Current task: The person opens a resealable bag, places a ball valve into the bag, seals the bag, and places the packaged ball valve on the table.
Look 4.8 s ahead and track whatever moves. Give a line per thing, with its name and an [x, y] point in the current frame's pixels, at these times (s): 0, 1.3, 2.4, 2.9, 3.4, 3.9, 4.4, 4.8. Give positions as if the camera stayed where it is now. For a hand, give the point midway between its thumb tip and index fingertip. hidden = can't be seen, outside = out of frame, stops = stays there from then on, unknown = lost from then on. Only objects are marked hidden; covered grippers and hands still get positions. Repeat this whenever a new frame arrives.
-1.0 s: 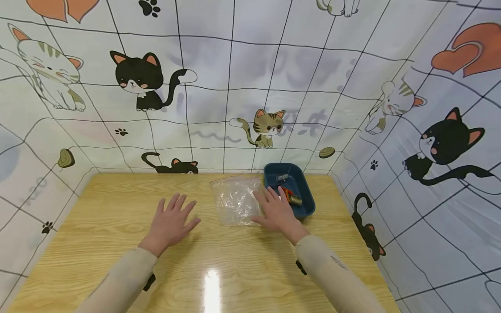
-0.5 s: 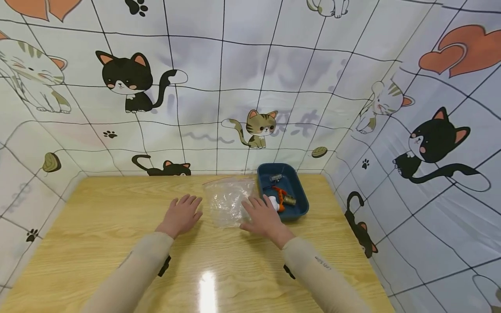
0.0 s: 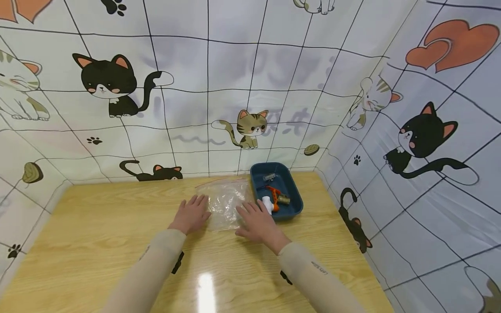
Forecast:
clear resealable bag with red zip strip: [220, 207] [221, 213] [221, 217] [215, 217] [207, 222] [208, 232] [208, 235] [207, 238]
left hand: [211, 205] [200, 205] [199, 210] [194, 202] [197, 201] [202, 208] [210, 209] [210, 210]

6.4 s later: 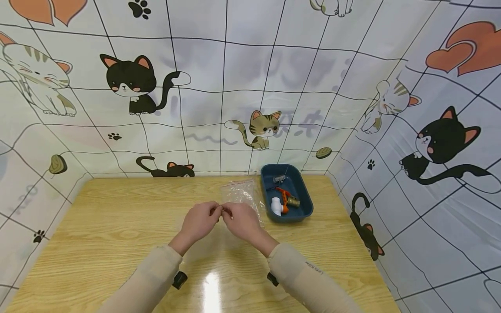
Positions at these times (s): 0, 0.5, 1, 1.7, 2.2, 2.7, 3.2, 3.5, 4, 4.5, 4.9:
left hand: [224, 213] [222, 215] [222, 211] [219, 217] [220, 209] [220, 211] [220, 210] [220, 211] [219, 208] stops
right hand: [223, 210] [222, 211] [223, 209] [227, 212] [225, 212] [224, 213] [230, 213] [233, 213] [235, 212] [242, 214] [237, 215]

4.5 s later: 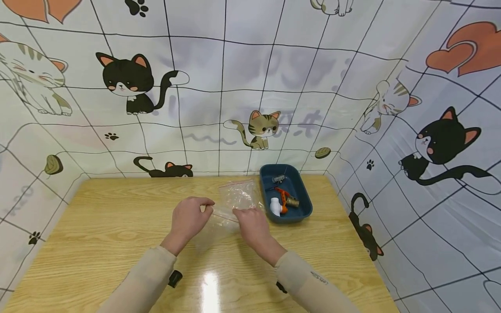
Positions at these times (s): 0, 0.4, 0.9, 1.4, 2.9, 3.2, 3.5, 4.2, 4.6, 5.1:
clear resealable bag with red zip strip: [211, 230] [210, 232] [207, 228] [205, 225] [200, 226] [198, 228] stops
left hand: [214, 206] [217, 207] [223, 205] [220, 206] [209, 218] stops
right hand: [241, 215] [236, 216] [227, 216] [230, 214] [229, 220] [229, 210] [237, 210] [270, 199] [276, 205] [276, 208]

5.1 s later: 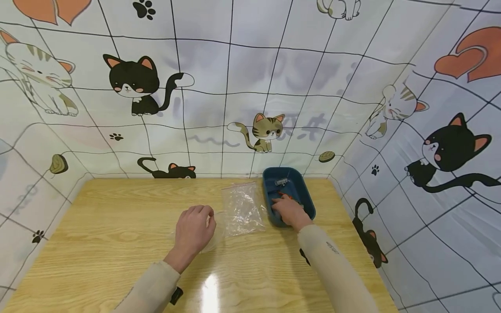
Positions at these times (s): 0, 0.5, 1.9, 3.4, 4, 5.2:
white ball valve with orange handle: [282, 206] [282, 204] [278, 203] [236, 212] [227, 217] [227, 220]
right hand: [279, 212] [280, 211] [279, 205] [236, 213] [227, 221] [224, 225]

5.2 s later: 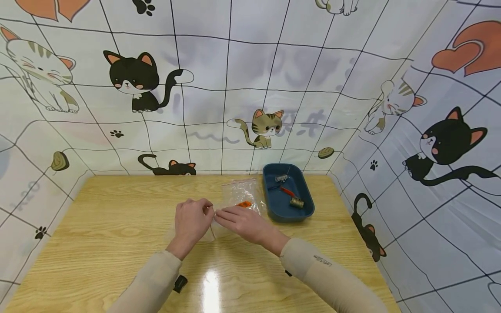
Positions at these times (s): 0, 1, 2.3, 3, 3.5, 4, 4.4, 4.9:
clear resealable bag with red zip strip: [197, 225] [196, 225] [196, 225] [197, 224] [200, 223] [200, 223] [203, 224] [210, 228]
white ball valve with orange handle: [227, 215] [222, 216] [213, 222] [210, 223] [209, 224] [203, 226] [205, 229] [217, 229]
left hand: [213, 208] [214, 208] [217, 210] [214, 208] [213, 204] [208, 201] stops
right hand: [225, 221] [221, 225] [213, 233] [218, 236] [217, 235] [216, 224] [219, 215] [221, 212]

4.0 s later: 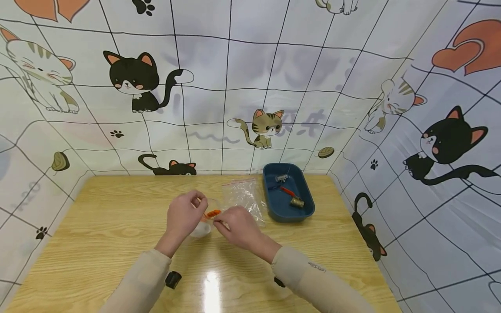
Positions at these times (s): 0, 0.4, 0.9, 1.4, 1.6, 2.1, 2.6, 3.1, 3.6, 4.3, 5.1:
clear resealable bag with red zip strip: [200, 223] [203, 223] [210, 227] [213, 227] [214, 227] [213, 224] [211, 223] stops
white ball valve with orange handle: [204, 226] [206, 229] [217, 229] [216, 230] [216, 229] [215, 229] [209, 230] stops
left hand: [208, 200] [203, 197] [207, 199] [206, 201] [200, 203] [197, 208] [197, 210] [195, 204] [193, 208] [197, 208] [198, 207]
right hand: [217, 224] [219, 215] [221, 212] [227, 214] [229, 215] [233, 209] [236, 207] [231, 203] [228, 203] [202, 205] [202, 204]

